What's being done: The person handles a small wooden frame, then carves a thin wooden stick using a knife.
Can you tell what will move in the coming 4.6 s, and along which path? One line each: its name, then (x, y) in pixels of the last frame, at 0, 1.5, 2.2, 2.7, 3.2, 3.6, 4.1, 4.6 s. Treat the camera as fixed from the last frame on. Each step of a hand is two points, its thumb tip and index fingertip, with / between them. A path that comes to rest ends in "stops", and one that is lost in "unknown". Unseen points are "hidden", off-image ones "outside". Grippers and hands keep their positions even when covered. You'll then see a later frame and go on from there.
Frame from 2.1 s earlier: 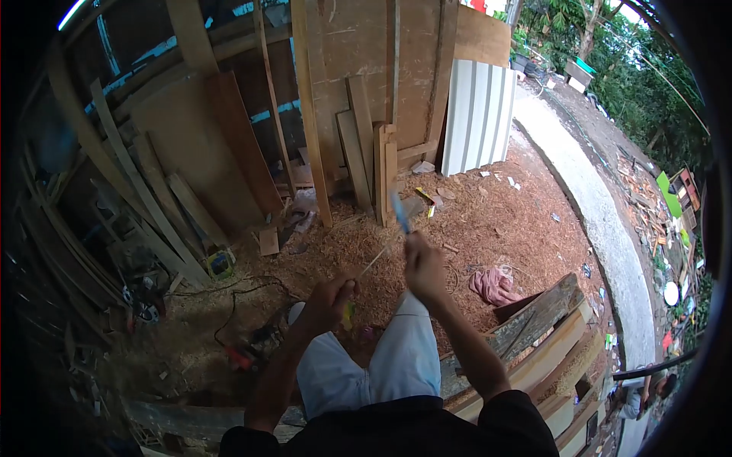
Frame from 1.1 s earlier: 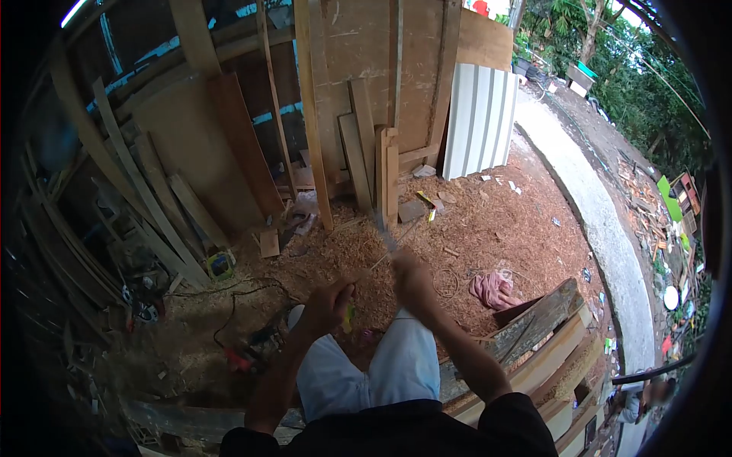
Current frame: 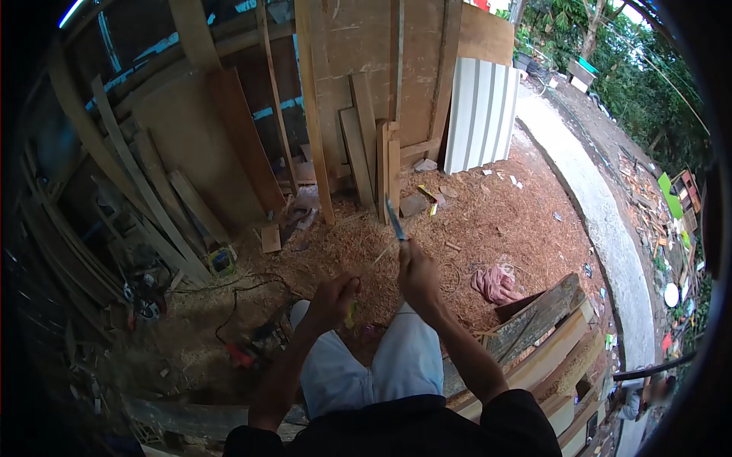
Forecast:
knife with dark handle: (399, 231) (374, 257) (403, 213) (394, 219) (408, 218) (373, 252) (395, 221) (378, 225)
thin wooden stick: (374, 262) (385, 248) (378, 250) (371, 251) (376, 256) (381, 246) (376, 246) (363, 231)
left hand: (355, 283)/(357, 288) (359, 277)/(363, 276) (354, 279)/(354, 274) (350, 277)/(351, 277) (351, 285)/(350, 283) (353, 276)/(355, 272) (350, 272)/(349, 270) (348, 262)/(350, 263)
right hand: (396, 251)/(399, 258) (385, 272)/(390, 278) (403, 237)/(405, 245) (394, 242)/(393, 247) (413, 236)/(412, 244) (381, 263)/(385, 271) (399, 240)/(401, 252) (363, 248)/(365, 248)

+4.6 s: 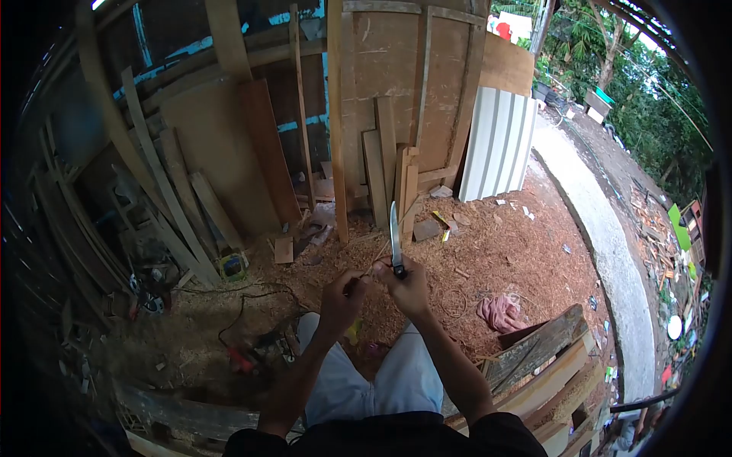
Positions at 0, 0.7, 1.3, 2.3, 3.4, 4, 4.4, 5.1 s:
knife with dark handle: (396, 246) (386, 241) (413, 261) (421, 233) (407, 258) (419, 244) (385, 273) (392, 274)
thin wooden stick: (381, 250) (378, 233) hidden (382, 262) (406, 254) (400, 260) (393, 266) (394, 265)
left hand: (365, 278)/(366, 279) (366, 271)/(364, 277) (325, 245)/(330, 243) (260, 238)/(259, 231) (397, 285)/(401, 264) (386, 291)/(391, 274) (381, 292)/(387, 279) (386, 295)/(391, 282)
right hand: (379, 266)/(381, 266) (368, 263)/(370, 260) (401, 277)/(405, 278) (421, 253)/(423, 249) (421, 254)/(421, 254) (436, 248)/(436, 251) (406, 262)/(408, 264) (404, 274)/(403, 273)

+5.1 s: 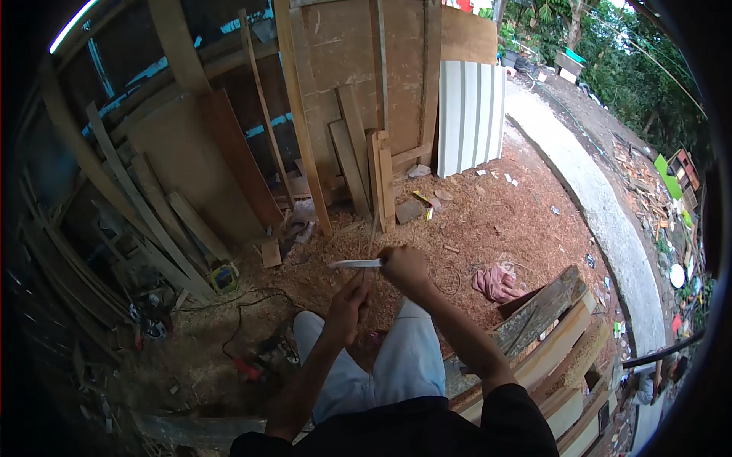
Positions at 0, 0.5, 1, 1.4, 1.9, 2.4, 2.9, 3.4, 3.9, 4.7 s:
knife with dark handle: (371, 263) (376, 249) (406, 231) (378, 255) (383, 273) (423, 213) (367, 276) (372, 254) (390, 231) (413, 217)
thin wooden stick: (368, 254) (368, 262) (367, 266) (371, 261) (384, 267) (377, 272) (366, 259) (367, 263) (372, 262) (371, 274)
left hand: (364, 285)/(368, 271) (367, 290)/(368, 271) (359, 300)/(362, 281) (367, 291)/(368, 272) (375, 302)/(376, 282) (360, 312)/(364, 292) (353, 294)/(362, 288) (359, 299)/(361, 278) (360, 297)/(364, 278) (355, 314)/(359, 293)
right hand: (383, 261)/(382, 260) (393, 243)/(392, 243) (414, 242)/(420, 244) (394, 251)/(394, 253) (397, 269)/(395, 266) (431, 223)/(435, 228) (381, 269)/(381, 269) (384, 254)/(386, 257) (401, 234)/(406, 239) (388, 230)/(385, 236)

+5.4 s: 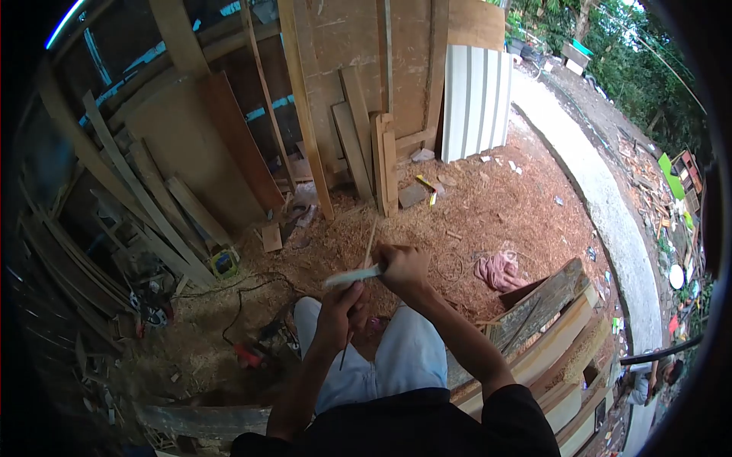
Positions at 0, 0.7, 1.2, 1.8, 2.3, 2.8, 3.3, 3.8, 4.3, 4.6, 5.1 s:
knife with dark handle: (367, 273) (418, 176) (358, 263) (369, 237) (370, 263) (392, 223) (376, 228) (405, 197) (396, 238) (358, 271) (359, 262)
thin wooden stick: (360, 283) (360, 263) (355, 238) (354, 237) (379, 242) (375, 255) (362, 242) (360, 274) (354, 270) (359, 263) (357, 259)
left hand: (357, 284)/(365, 270) (357, 277)/(361, 255) (351, 268)/(355, 246) (351, 269)/(351, 250) (375, 273)/(373, 250) (370, 289)/(378, 267) (356, 290)/(357, 264) (353, 302)/(361, 281) (351, 286)/(355, 265) stops
right hand: (381, 258)/(382, 256) (383, 191)/(374, 201) (364, 257)/(365, 249) (383, 240)/(384, 238) (388, 247)/(386, 244) (403, 223)/(403, 220) (392, 235)/(396, 241) (371, 215)/(372, 224) (376, 237)/(381, 248) (372, 259)/(372, 257) (373, 253)/(377, 254)

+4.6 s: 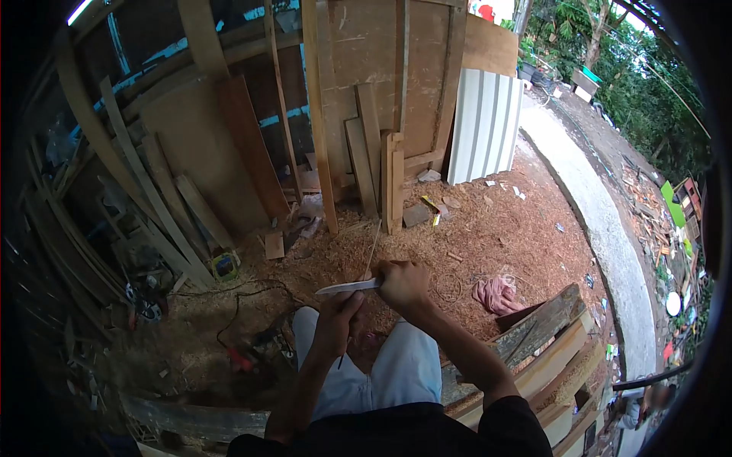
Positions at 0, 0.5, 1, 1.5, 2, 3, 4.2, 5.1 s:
knife with dark handle: (364, 284) (365, 276) (360, 287) (388, 239) (363, 271) (374, 258) (372, 262) (363, 293)
thin wooden stick: (366, 276) (364, 272) (362, 278) (355, 273) (352, 265) (364, 271) (362, 274) (367, 277)
left hand: (361, 296)/(365, 278) (357, 294)/(361, 275) (357, 300)/(359, 283) (351, 292)/(356, 275) (351, 285)/(353, 270) (363, 296)/(362, 281) (360, 298)/(361, 286) (368, 302)/(371, 298)
right hand: (378, 273)/(379, 271) (379, 268)/(384, 269) (377, 275)/(377, 272) (404, 238)/(403, 240) (379, 263)/(381, 263) (395, 256)/(394, 256) (389, 262)/(392, 263) (379, 282)/(381, 281)

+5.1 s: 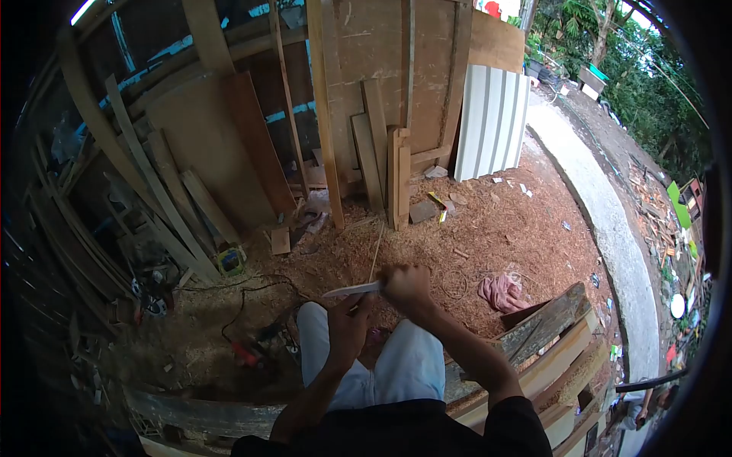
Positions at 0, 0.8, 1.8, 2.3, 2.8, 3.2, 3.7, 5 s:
knife with dark handle: (367, 288) (369, 269) (415, 224) (406, 246) (364, 285) (404, 223) (375, 262) (411, 212)
thin wooden stick: (372, 272) (372, 265) (374, 277) (353, 294) (361, 302) (365, 306) (367, 292) (356, 302)
left hand: (372, 297)/(375, 293) (369, 289)/(365, 275) (369, 303)/(369, 290) (349, 283)/(357, 262) (363, 292)/(366, 272) (369, 305)/(373, 284) (370, 292)/(374, 271) (358, 299)/(360, 276)
right hand: (383, 277)/(386, 276) (386, 265)/(389, 267) (389, 236)/(386, 242) (384, 243)/(385, 247) (376, 274)/(377, 271) (410, 233)/(416, 238) (393, 257)/(392, 254) (417, 225)/(425, 230)

